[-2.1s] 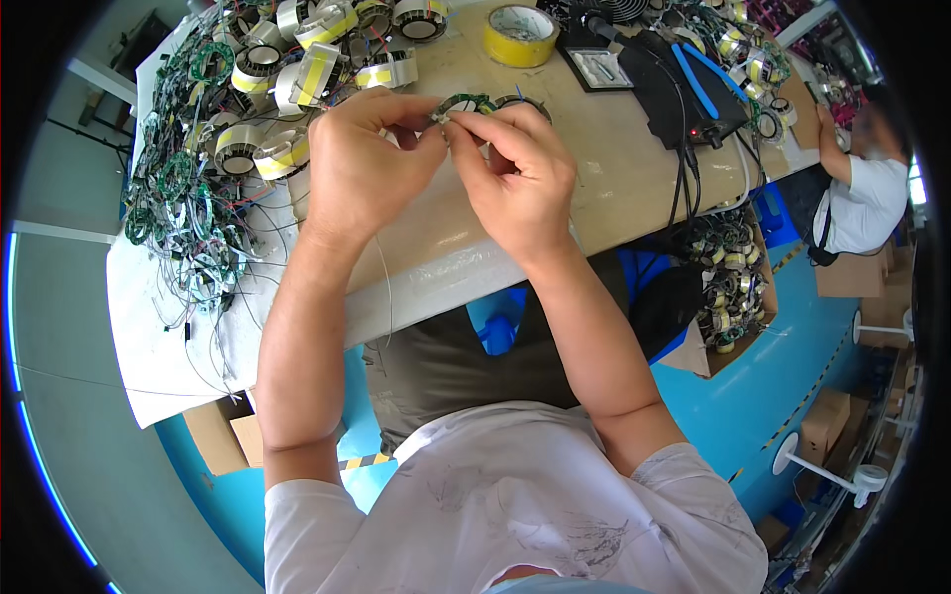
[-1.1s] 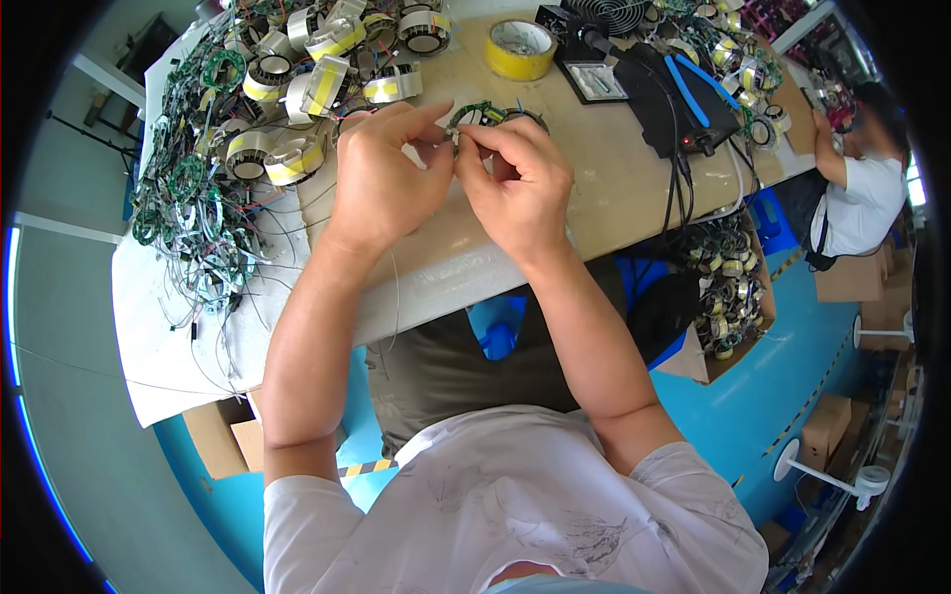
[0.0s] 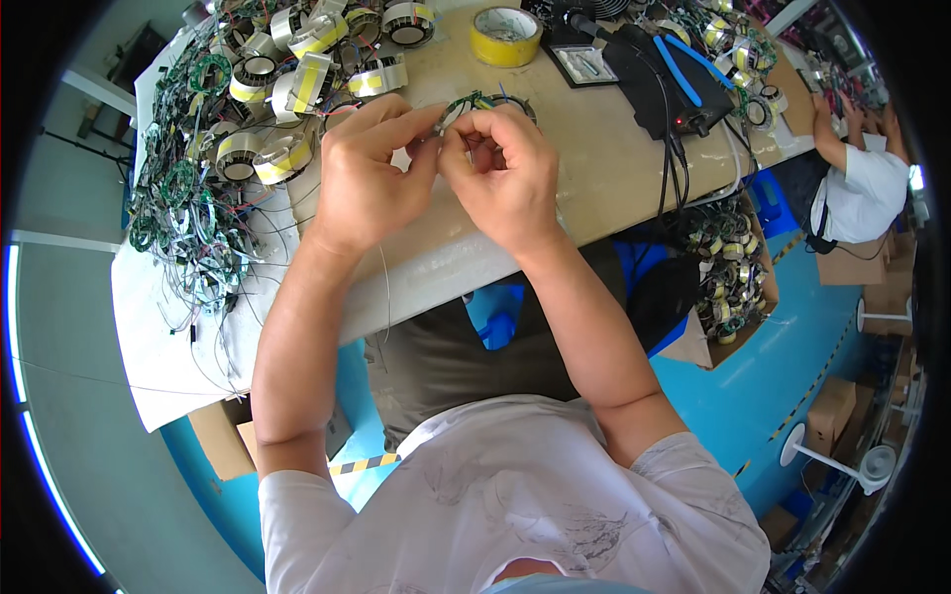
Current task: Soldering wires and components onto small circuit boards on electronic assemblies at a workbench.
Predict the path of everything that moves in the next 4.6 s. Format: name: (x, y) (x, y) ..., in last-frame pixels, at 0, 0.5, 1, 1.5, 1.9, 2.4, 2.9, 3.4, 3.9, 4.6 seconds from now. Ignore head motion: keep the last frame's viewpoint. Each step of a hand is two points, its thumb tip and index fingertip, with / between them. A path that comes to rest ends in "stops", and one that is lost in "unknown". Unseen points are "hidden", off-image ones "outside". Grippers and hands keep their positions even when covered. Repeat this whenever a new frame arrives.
green ring circuit board with wires: (467, 104) (439, 135) (447, 112) (472, 65) (461, 72) stops
round motor stator with yellow tape: (510, 111) (510, 111) (502, 129) (486, 160) (460, 162) (470, 144) stops
thin silver solder wire: (385, 273) hidden hidden hidden hidden (398, 256) (399, 257) (400, 256) (403, 255) (410, 251)
left hand: (426, 142)/(441, 113) (421, 148)/(423, 127) (431, 119)/(427, 103) (453, 85)/(459, 63) (436, 92)/(436, 70) (436, 96)/(433, 76) (437, 97)/(432, 76) (437, 98)/(437, 88) (434, 88)/(438, 88) (439, 88)/(440, 90)
right hand: (448, 140)/(461, 135) (580, 135)/(564, 97) (515, 134)/(509, 121) (482, 105)/(479, 108) (465, 86)/(469, 113) (454, 105)/(452, 94) (461, 105)/(458, 94) (459, 110)/(455, 98) (481, 86)/(487, 75) (472, 89)/(482, 84)

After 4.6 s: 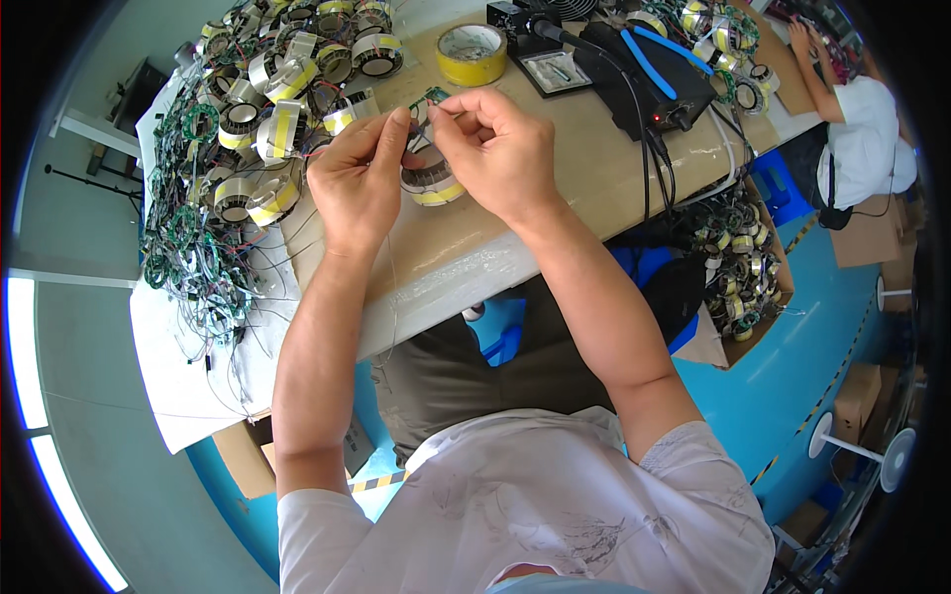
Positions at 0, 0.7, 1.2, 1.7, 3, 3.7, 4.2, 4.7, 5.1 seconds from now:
green ring circuit board with wires: (429, 101) (431, 94) (453, 113) (446, 107) (444, 111) (455, 111) stops
black soldering iron: (556, 33) (556, 33) (556, 33) (556, 33) (556, 33) (556, 33) (588, 43) (567, 148) (559, 160)
left hand: (404, 117)/(408, 118) (410, 120)/(411, 111) (448, 144)/(448, 123) (444, 143)/(445, 113) (407, 135)/(398, 135) (417, 138)/(410, 136) stops
right hand: (436, 113)/(445, 107) (438, 110)/(447, 104) (502, 84)/(501, 92) (471, 99)/(465, 91) (477, 100)/(474, 87) (521, 59)/(518, 56) (608, 43)/(599, 48) (614, 159)/(588, 139) (605, 160)/(585, 155)

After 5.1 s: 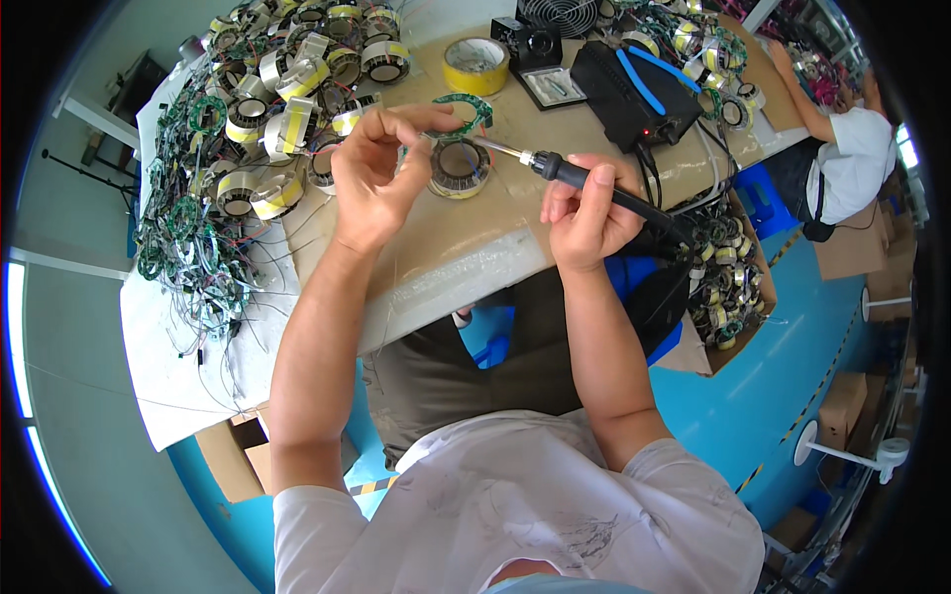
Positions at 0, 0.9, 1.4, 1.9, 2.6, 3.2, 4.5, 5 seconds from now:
black soldering iron: (556, 168) (555, 168) (533, 86) (490, 74) (486, 71) (589, 153) (577, 152) (575, 152)
left hand: (425, 144)/(420, 141) (426, 144)/(420, 140) (425, 142)/(418, 139) (430, 148)/(422, 142) (434, 143)/(428, 137) (444, 144)/(441, 141) unknown
right hand: (598, 169)/(579, 164) (597, 166)/(579, 165) (538, 100)/(539, 79) (487, 115)/(478, 90) (489, 118)/(490, 78) (639, 159)/(602, 139) (625, 150)/(591, 138) (622, 151)/(587, 140)

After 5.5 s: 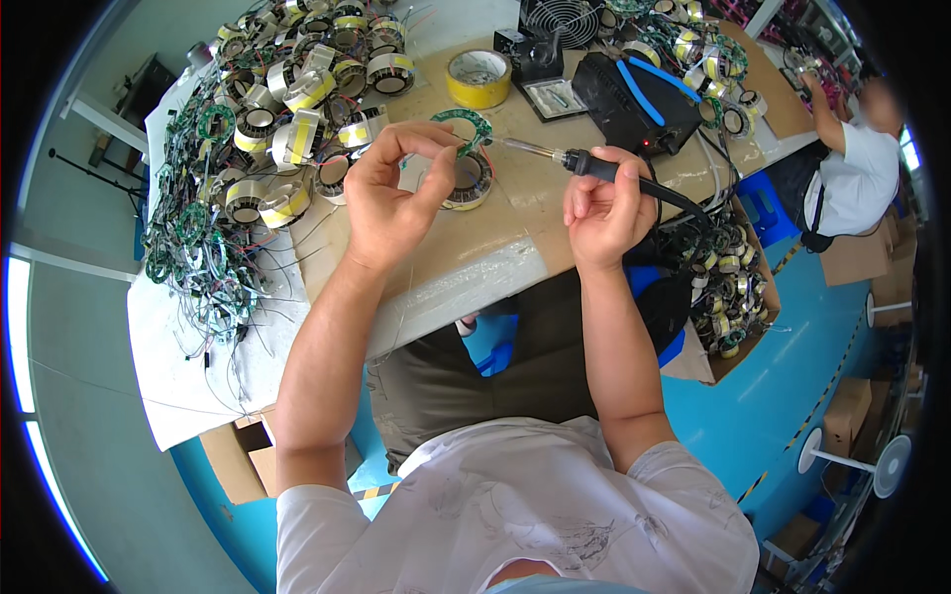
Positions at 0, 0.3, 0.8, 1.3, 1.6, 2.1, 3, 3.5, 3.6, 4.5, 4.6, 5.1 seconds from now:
green ring circuit board with wires: (462, 128) (462, 128) (463, 132) (457, 130) (456, 131) outside hidden hidden hidden hidden hidden hidden
round motor stator with yellow tape: (467, 180) (467, 180) (467, 180) (467, 180) (462, 177) (677, 9) (746, 99) stops
black soldering iron: (584, 163) (586, 156) (562, 74) (555, 62) stops
round motor stator with yellow tape: (389, 74) (389, 74) (389, 74) (389, 74) (389, 74) (389, 74) (389, 74) (389, 74) (389, 74) (385, 74) (379, 70) (449, 76)
thin silver solder wire: (410, 279) (410, 279) hidden hidden hidden hidden hidden hidden hidden (428, 172) (421, 177) (392, 153)
right hand: (635, 166)/(599, 151) (630, 156)/(597, 143) (561, 89)/(569, 75) (544, 92)/(532, 91) (454, 184)/(475, 160) outside (749, 110)/(749, 106) (759, 117)/(756, 118) (761, 113)/(759, 114) (418, 82)/(393, 55) (411, 78)/(391, 48) (485, 68)/(488, 59)

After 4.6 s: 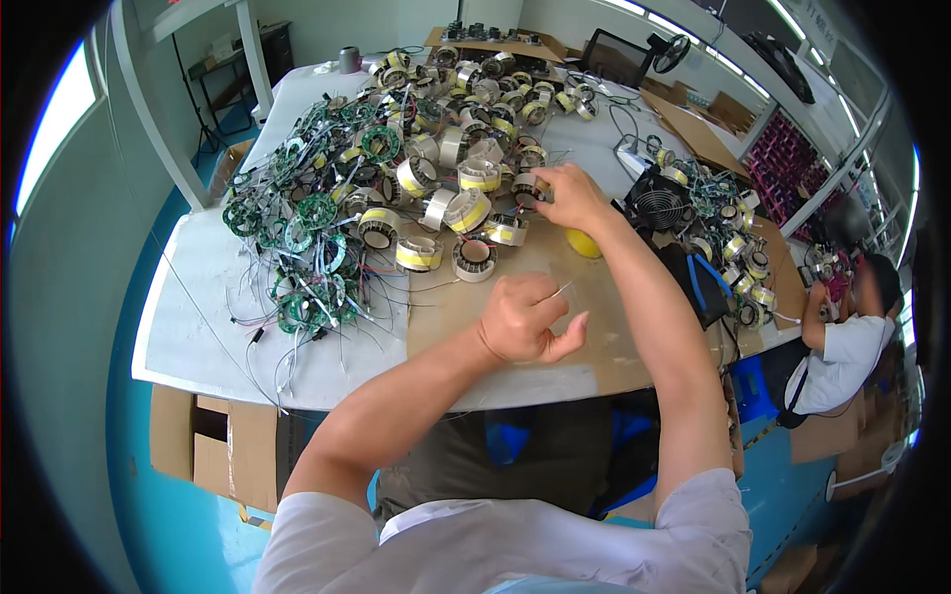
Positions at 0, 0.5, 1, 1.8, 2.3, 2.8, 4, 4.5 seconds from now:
round motor stator with yellow tape: (530, 189) (599, 232) (573, 300) (570, 309) stops
green ring circuit board with wires: hidden hidden hidden (267, 88) (474, 149) (550, 238) (533, 272) (539, 267)
thin silver solder wire: (559, 293) (551, 267) hidden hidden hidden hidden hidden hidden
left hand: (577, 314)/(558, 317) (572, 300)/(556, 302) (373, 175)/(361, 166) (261, 115)/(254, 110) (440, 151)/(452, 147) (538, 250)/(547, 247) (496, 209)/(499, 191) (533, 267)/(528, 256)
right hand: (542, 204)/(538, 172) (614, 232)/(613, 224) (559, 277)/(561, 283) (573, 265)/(564, 277) (587, 261)/(580, 263) (595, 275)/(606, 256) (550, 275)/(552, 280) (573, 281)/(566, 261)

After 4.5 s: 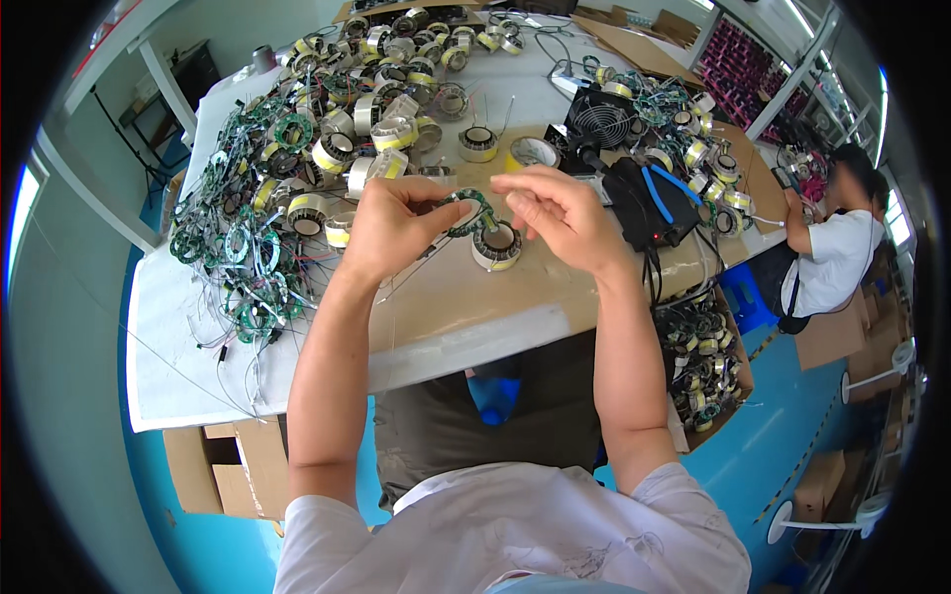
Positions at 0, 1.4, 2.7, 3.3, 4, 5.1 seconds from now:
green ring circuit board with wires: (470, 212) (484, 199) (485, 198) (488, 196) (491, 199) (479, 196)
left hand: (462, 214)/(456, 204) (459, 208)/(473, 184) (460, 215)/(472, 191) (463, 216)/(472, 192) (465, 221)/(481, 201) (478, 208)/(480, 195)
right hand: (508, 218)/(494, 199) (485, 212)/(488, 204) (480, 220)/(485, 209) (477, 219)/(491, 215) (480, 223)/(491, 218) (508, 276)/(506, 262)

